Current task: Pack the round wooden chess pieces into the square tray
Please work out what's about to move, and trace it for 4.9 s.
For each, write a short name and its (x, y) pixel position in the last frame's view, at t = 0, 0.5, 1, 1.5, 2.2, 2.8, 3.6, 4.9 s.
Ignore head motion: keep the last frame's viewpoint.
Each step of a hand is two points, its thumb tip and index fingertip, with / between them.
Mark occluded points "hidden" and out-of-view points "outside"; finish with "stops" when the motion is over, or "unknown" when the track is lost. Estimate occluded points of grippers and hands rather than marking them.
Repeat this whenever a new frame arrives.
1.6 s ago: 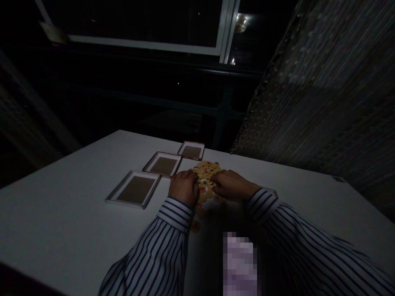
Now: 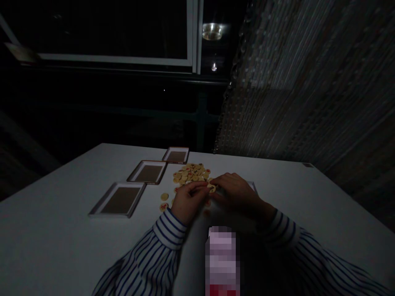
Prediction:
round wooden chess piece with black character: (212, 188) (217, 187) (226, 182) (226, 190) (229, 191) stops
left hand: (209, 189)/(208, 185) (216, 188)/(214, 185) (226, 182)/(223, 178) (226, 190)/(225, 186) (230, 194)/(228, 189) (231, 195)/(227, 189) (230, 193)/(228, 189) (228, 192)/(227, 191)
right hand: (211, 195)/(210, 184) (225, 186)/(220, 180) (235, 179)/(229, 175) (233, 186)/(228, 184) (233, 190)/(228, 190) (233, 190)/(229, 189) (232, 190)/(229, 189) (232, 192)/(229, 192)

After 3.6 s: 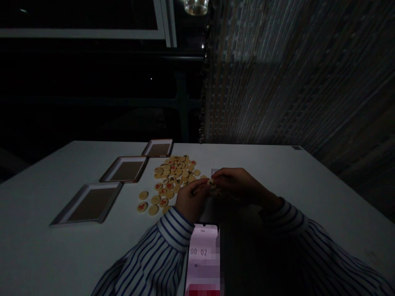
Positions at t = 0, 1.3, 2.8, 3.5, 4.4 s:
round wooden chess piece with black character: (212, 183) (211, 185) (217, 178) (224, 182) (224, 185)
left hand: (213, 186)/(211, 182) (211, 185)/(210, 183) (210, 189)/(210, 183) (217, 198)/(218, 195) (217, 198)/(217, 200)
right hand: (215, 182)/(212, 181) (215, 185)/(212, 184) (219, 184)/(215, 176) (227, 186)/(225, 183) (228, 187)/(228, 187)

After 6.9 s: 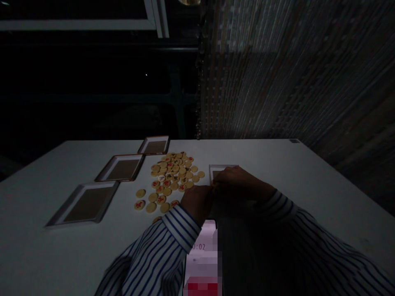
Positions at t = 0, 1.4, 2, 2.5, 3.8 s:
left hand: (215, 192)/(214, 196) (183, 173)/(184, 172) (166, 173)/(166, 169) (170, 177)/(172, 173) (173, 176)/(174, 170)
right hand: (219, 188)/(217, 186) (224, 171)/(219, 170) (219, 173)/(217, 173) (191, 173)/(190, 170) (175, 170)/(175, 170)

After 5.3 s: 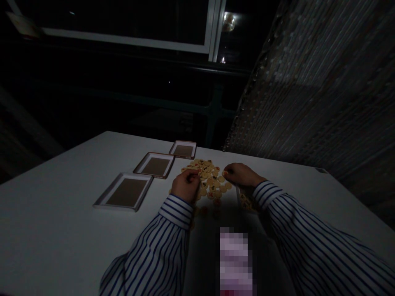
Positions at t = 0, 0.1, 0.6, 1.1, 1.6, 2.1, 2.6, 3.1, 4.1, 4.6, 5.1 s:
round wooden chess piece with black character: hidden hidden hidden hidden (215, 187) (216, 184) (218, 181) (221, 188) (233, 195) (244, 187) (248, 190)
left hand: (198, 177)/(199, 174) (198, 178)/(199, 175) (198, 180)/(199, 176) (198, 181)/(200, 176) (199, 181)/(199, 177) (198, 177)/(198, 174) (207, 179)/(205, 176) (223, 193)/(222, 188) (234, 194)/(231, 190) (246, 188)/(243, 183) (248, 191)/(246, 187)
right hand: (225, 175)/(225, 174) (225, 175)/(225, 175) (221, 182)/(219, 178) (215, 190)/(214, 186) (213, 191)/(214, 187) (213, 188)/(214, 182) (219, 186)/(219, 178) (224, 197)/(222, 187) (250, 189)/(246, 190) (263, 186)/(257, 186) (266, 186)/(261, 187)

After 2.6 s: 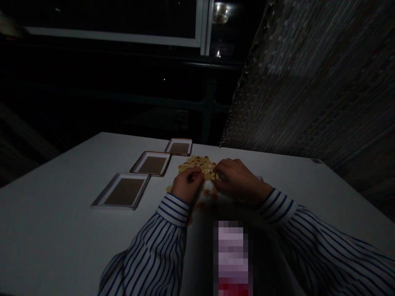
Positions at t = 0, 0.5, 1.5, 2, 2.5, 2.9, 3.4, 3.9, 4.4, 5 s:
round wooden chess piece with black character: (214, 176) (217, 183) (228, 189) (239, 181) (243, 184) (246, 187) (248, 188) (247, 187) stops
left hand: (203, 175)/(201, 172) (219, 188)/(218, 183) (230, 188)/(227, 185) (241, 181)/(238, 177) (244, 185)/(242, 181) (246, 187)/(244, 182) stops
right hand: (215, 181)/(215, 173) (220, 192)/(218, 182) (246, 183)/(242, 183) (257, 179)/(251, 179) (261, 179)/(256, 180) (255, 185)/(248, 183) (254, 186)/(247, 185) (252, 187)/(245, 186) (252, 187)/(244, 184) (250, 192)/(243, 183)

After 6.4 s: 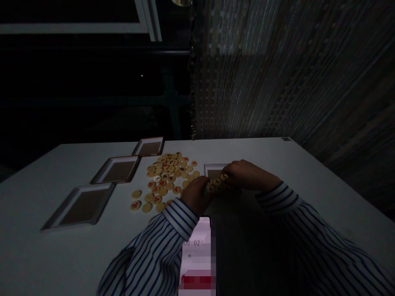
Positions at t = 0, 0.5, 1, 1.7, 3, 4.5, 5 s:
right hand: (228, 179)/(227, 178) (229, 181)/(228, 181) (229, 182)/(228, 182) (231, 184)/(228, 184) (229, 183)/(226, 183) (218, 186)/(221, 186) (222, 190)/(218, 187)

